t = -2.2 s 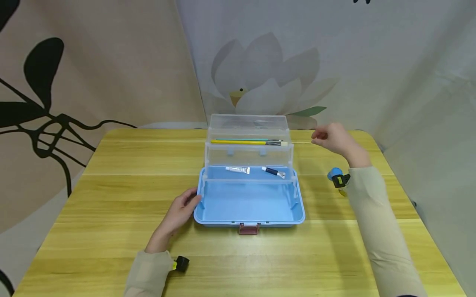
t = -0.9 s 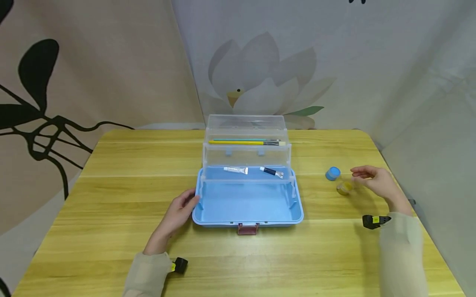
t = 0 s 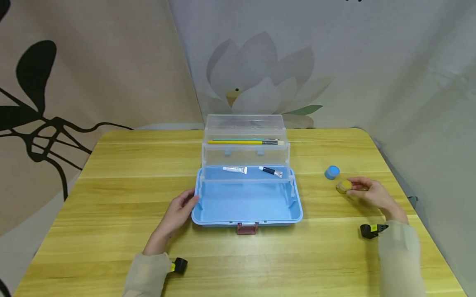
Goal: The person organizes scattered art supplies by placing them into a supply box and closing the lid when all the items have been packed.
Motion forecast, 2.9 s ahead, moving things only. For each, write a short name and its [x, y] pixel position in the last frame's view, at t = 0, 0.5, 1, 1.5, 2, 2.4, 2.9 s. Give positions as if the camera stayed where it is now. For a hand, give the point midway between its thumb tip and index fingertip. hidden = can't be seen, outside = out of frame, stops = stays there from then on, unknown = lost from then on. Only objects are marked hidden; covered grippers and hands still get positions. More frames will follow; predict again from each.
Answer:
yellow paint jar: [344, 186] [343, 186] [345, 181] [342, 165] [324, 146] [303, 132] [281, 122]
right hand: [343, 186] [341, 186] [344, 181] [339, 164] [320, 146] [299, 134] [277, 125]

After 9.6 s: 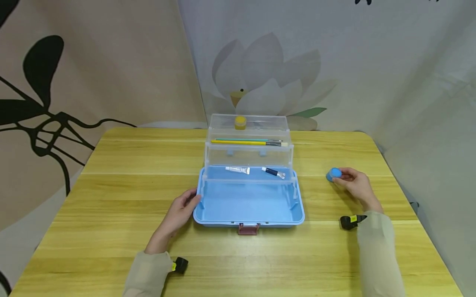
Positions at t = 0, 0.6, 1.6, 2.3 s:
blue paint jar: [334, 174] [331, 160] [296, 129] hidden
right hand: [330, 174] [327, 161] [292, 130] unknown

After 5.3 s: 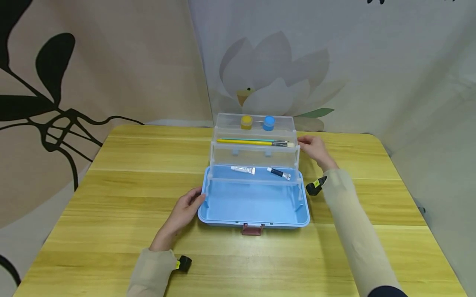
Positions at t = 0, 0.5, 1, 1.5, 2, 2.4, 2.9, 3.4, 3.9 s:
right hand: [292, 141] [290, 142] [289, 142] [289, 143] [291, 140] [294, 135] [297, 133] [302, 138] [307, 149]

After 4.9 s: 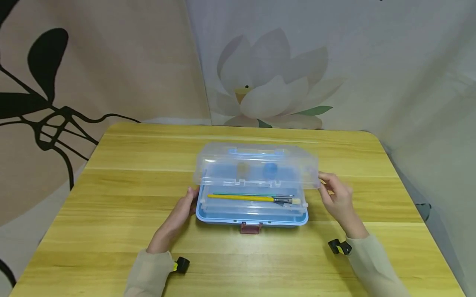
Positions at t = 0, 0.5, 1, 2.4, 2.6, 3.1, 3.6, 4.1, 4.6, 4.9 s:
right hand: [312, 178] [309, 196] [307, 204] [266, 238] [258, 236] [255, 241] [256, 241] [257, 234] [258, 220] [260, 220]

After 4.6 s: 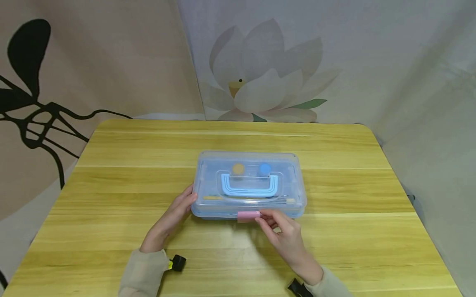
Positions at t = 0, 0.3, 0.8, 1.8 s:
right hand: [254, 216] [255, 215] [267, 205] unknown

